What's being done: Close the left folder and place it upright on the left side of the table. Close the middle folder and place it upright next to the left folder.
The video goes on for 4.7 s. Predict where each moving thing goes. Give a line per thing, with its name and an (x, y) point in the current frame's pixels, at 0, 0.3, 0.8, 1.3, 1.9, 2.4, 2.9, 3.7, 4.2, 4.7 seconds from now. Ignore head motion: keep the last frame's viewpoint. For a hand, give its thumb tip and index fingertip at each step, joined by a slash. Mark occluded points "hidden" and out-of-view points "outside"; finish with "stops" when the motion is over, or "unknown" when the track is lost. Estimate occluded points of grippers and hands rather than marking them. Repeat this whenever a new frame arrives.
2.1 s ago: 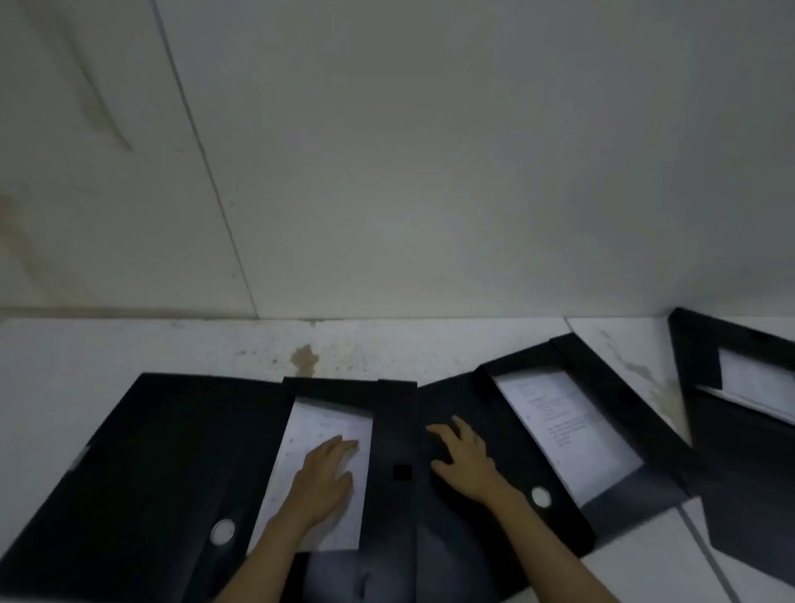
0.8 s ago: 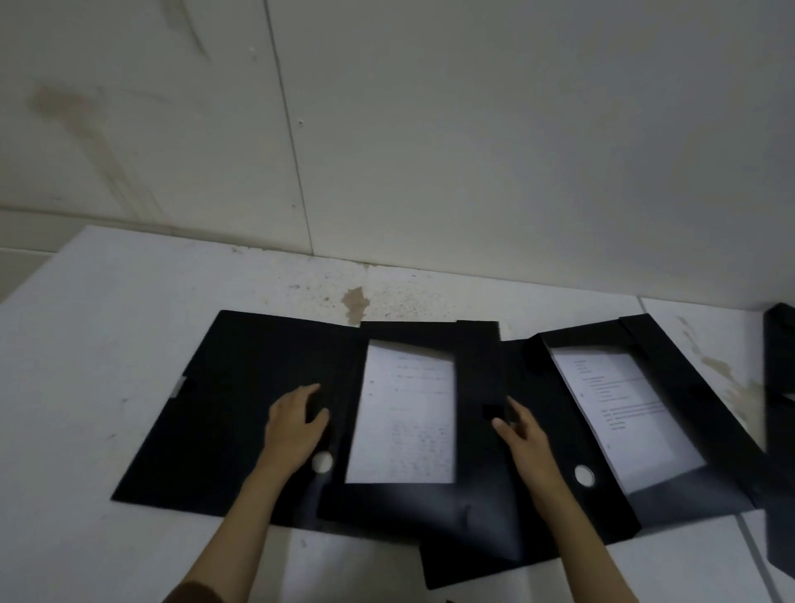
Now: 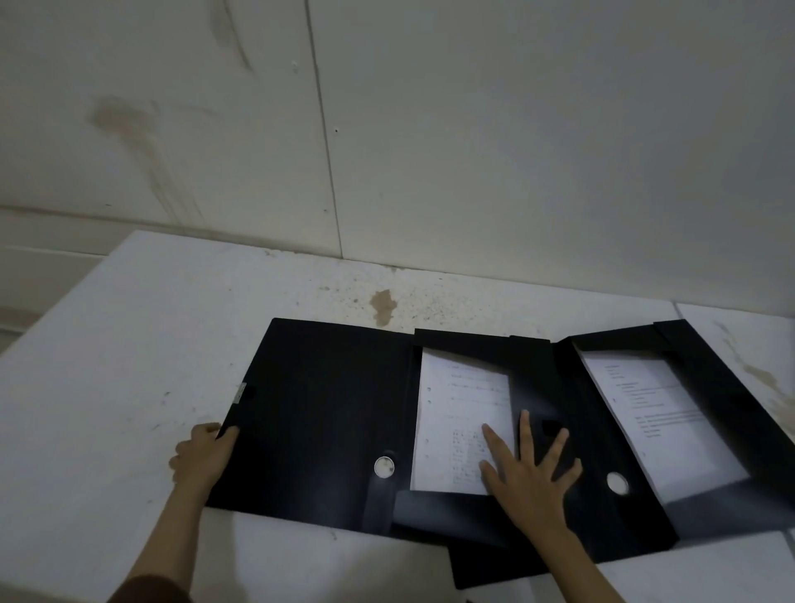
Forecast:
black box file folder: (416, 429) (414, 430) (490, 433) (479, 440) (351, 379) (126, 339) (132, 254) (154, 221) (147, 229) (147, 229)
left hand: (239, 426)/(218, 434) (230, 394)/(221, 403) (472, 451)/(479, 436) (481, 498)/(427, 420) (246, 387)/(227, 375) outside outside (37, 177)/(11, 169) (180, 378)/(154, 363) (344, 400)/(341, 377)
right hand: (485, 452)/(489, 445) (487, 467)/(487, 436) (581, 440)/(565, 425) (552, 473)/(571, 424) (380, 397)/(417, 354) (77, 293)/(116, 240) outside (42, 170)/outside unknown

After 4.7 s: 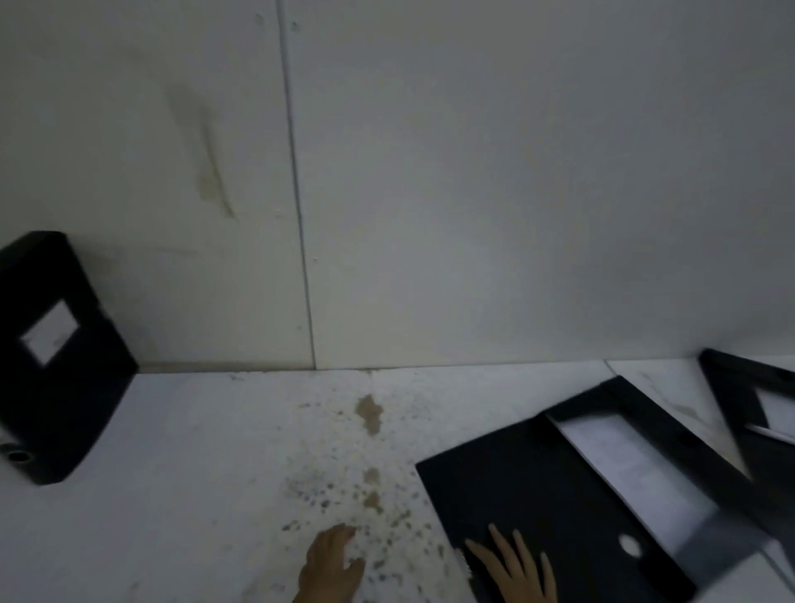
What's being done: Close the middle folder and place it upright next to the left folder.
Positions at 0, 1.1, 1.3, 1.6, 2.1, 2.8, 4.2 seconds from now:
black box file folder: (602, 497) (602, 497) (602, 497) (602, 507) (607, 496) (628, 517) (476, 538)
left hand: (358, 531)/(346, 503) outside/(425, 567) outside/(421, 570) outside/(420, 570) outside/(432, 565) outside/(496, 580) (420, 520)/(400, 513)
right hand: outside/(450, 575) outside/(501, 576) outside/(531, 576) outside/(551, 582) (556, 588)/(524, 560) (636, 563)/(608, 567) (562, 566)/(567, 590)

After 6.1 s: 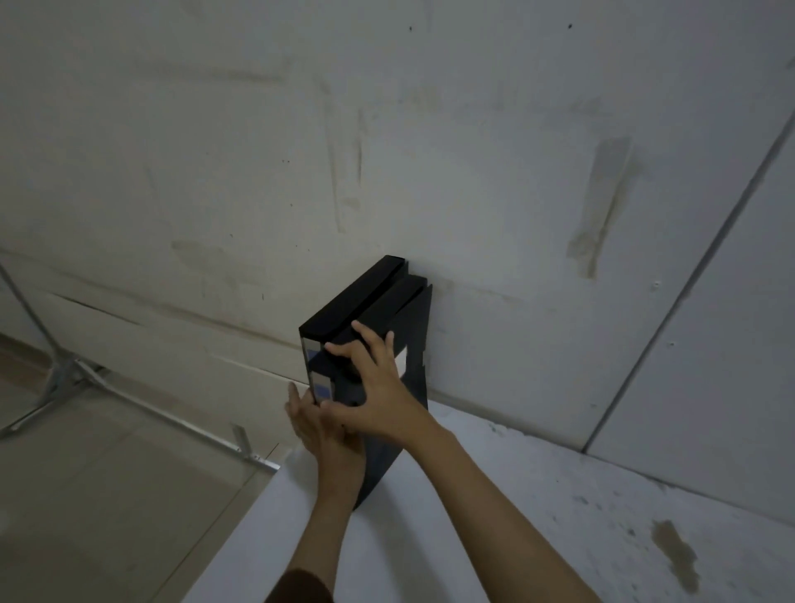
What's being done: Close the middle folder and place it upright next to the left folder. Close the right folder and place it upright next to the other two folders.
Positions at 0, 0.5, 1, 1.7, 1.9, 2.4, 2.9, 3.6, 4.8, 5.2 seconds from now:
black box file folder: (379, 379) (383, 363) (388, 375) (402, 378) stops
left hand: (345, 396)/(312, 376) (362, 394)/(313, 367) (378, 395)/(321, 354) outside outside outside outside outside outside outside
right hand: (321, 400)/(329, 347) (343, 371)/(346, 323) (380, 403)/(403, 320) outside outside unknown

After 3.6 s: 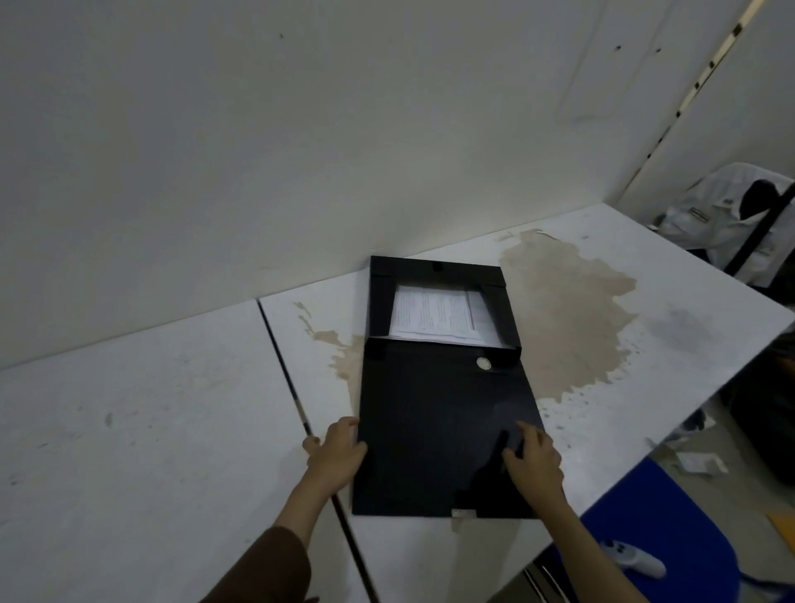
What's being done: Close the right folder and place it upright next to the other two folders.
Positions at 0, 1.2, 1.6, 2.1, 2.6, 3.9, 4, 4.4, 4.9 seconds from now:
black box file folder: (443, 373) (232, 469) (213, 471) (153, 486) outside (91, 497) (90, 510) (51, 567) outside
left hand: (358, 440)/(352, 417) (104, 570)/(71, 555) (86, 590)/(82, 549) outside outside (26, 582)/(38, 542) (25, 581)/outside outside outside
right hand: (506, 452)/(516, 427) (319, 520)/(357, 481) (274, 520)/(304, 458) (289, 492)/(277, 479) outside (184, 487)/(232, 449) (185, 499)/(229, 461) (173, 531)/(205, 487) outside

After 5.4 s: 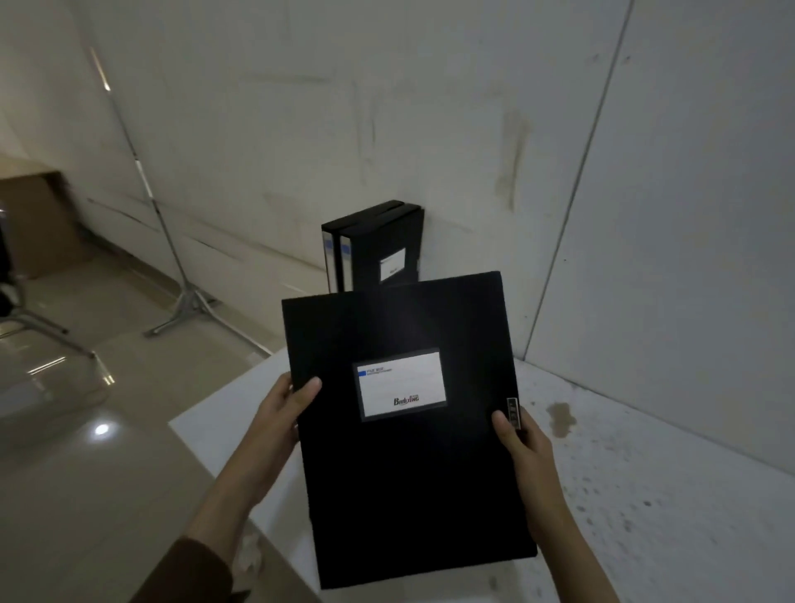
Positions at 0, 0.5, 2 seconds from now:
black box file folder: (410, 429) (405, 352) (378, 251)
left hand: (322, 379)/(325, 357) (373, 328)/(353, 319) (358, 267)/(340, 259)
right hand: (483, 414)/(475, 421) (449, 330)/(469, 282) (371, 250)/(378, 232)

